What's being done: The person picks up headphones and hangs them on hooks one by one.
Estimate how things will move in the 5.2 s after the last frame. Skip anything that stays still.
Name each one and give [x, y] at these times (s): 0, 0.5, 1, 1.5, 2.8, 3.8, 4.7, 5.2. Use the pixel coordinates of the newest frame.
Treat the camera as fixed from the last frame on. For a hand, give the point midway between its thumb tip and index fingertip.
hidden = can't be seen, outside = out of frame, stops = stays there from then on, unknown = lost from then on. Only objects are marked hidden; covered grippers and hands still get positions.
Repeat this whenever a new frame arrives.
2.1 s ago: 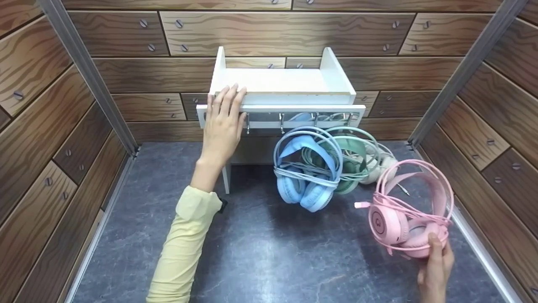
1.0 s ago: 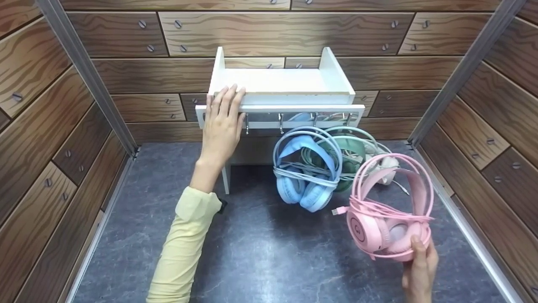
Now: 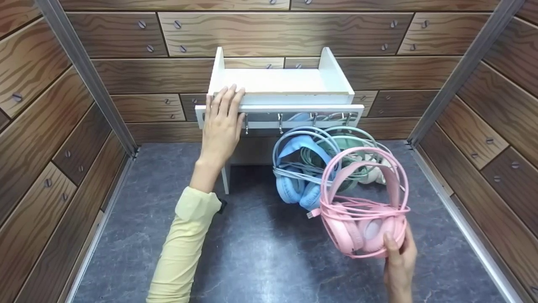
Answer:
pink headphones: [364, 205] [354, 203] [335, 203] [320, 197] [280, 183] [265, 177] [257, 176] [253, 174]
right hand: [398, 225] [389, 224] [372, 223] [357, 216] [316, 198] [298, 193] [285, 195] [277, 196]

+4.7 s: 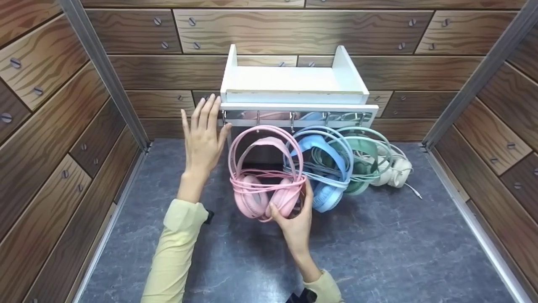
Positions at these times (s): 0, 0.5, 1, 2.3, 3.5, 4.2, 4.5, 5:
right hand: [295, 195] [286, 195] [280, 194] [295, 195] [386, 190] [406, 175] stops

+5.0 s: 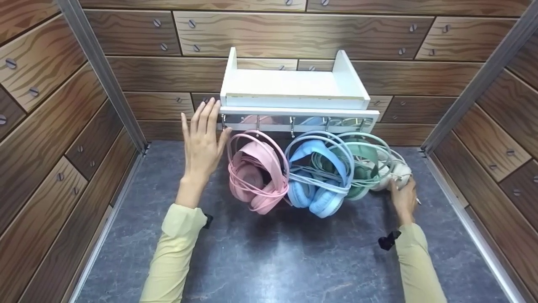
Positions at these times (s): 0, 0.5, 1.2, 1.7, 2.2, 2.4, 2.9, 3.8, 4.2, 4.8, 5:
white headset with microphone: [389, 169] [389, 170] [388, 175] [388, 179] [387, 186] [385, 188] [384, 192] [382, 203] [382, 208] [381, 214] [381, 215]
right hand: [406, 181] [404, 184] [404, 190] [405, 195] [406, 204] [406, 206] [404, 211] [405, 223] [405, 228] [404, 236] [404, 238]

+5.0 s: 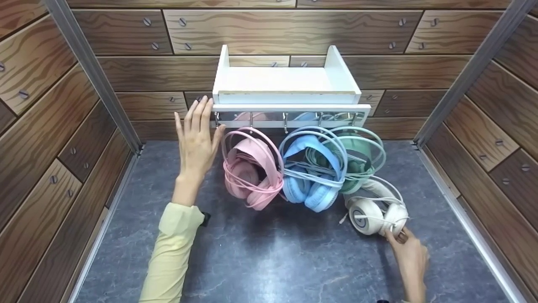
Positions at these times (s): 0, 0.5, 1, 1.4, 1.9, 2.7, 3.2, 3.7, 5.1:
white headset with microphone: [376, 208] [375, 210] [375, 210] [375, 210] [376, 212] [376, 218] [381, 219] [387, 220] [408, 226]
right hand: [399, 229] [408, 226] [413, 210] [404, 213] [406, 218] [404, 226] [406, 228] [409, 233] [430, 247]

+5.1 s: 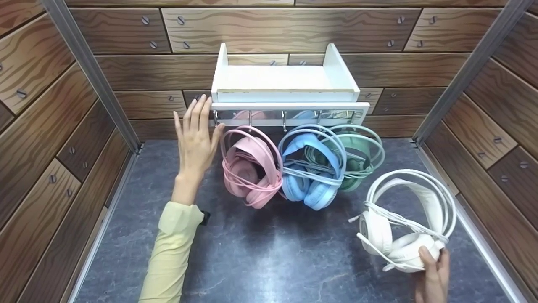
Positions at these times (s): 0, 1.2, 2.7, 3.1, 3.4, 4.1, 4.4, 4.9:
white headset with microphone: [407, 223] [390, 219] [348, 216] [328, 217] [314, 219] [288, 222] [277, 217] [264, 206]
right hand: [428, 244] [417, 241] [377, 234] [358, 233] [346, 234] [322, 234] [313, 230] [299, 218]

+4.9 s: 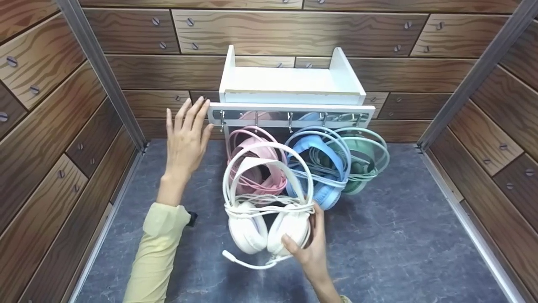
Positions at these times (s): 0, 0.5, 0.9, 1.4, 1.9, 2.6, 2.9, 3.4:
white headset with microphone: [268, 206] [251, 196] [243, 187] [238, 179] [232, 178] [222, 174] stops
right hand: [303, 219] [286, 209] [276, 202] [266, 193] [255, 196] [247, 196] [251, 199] [273, 201]

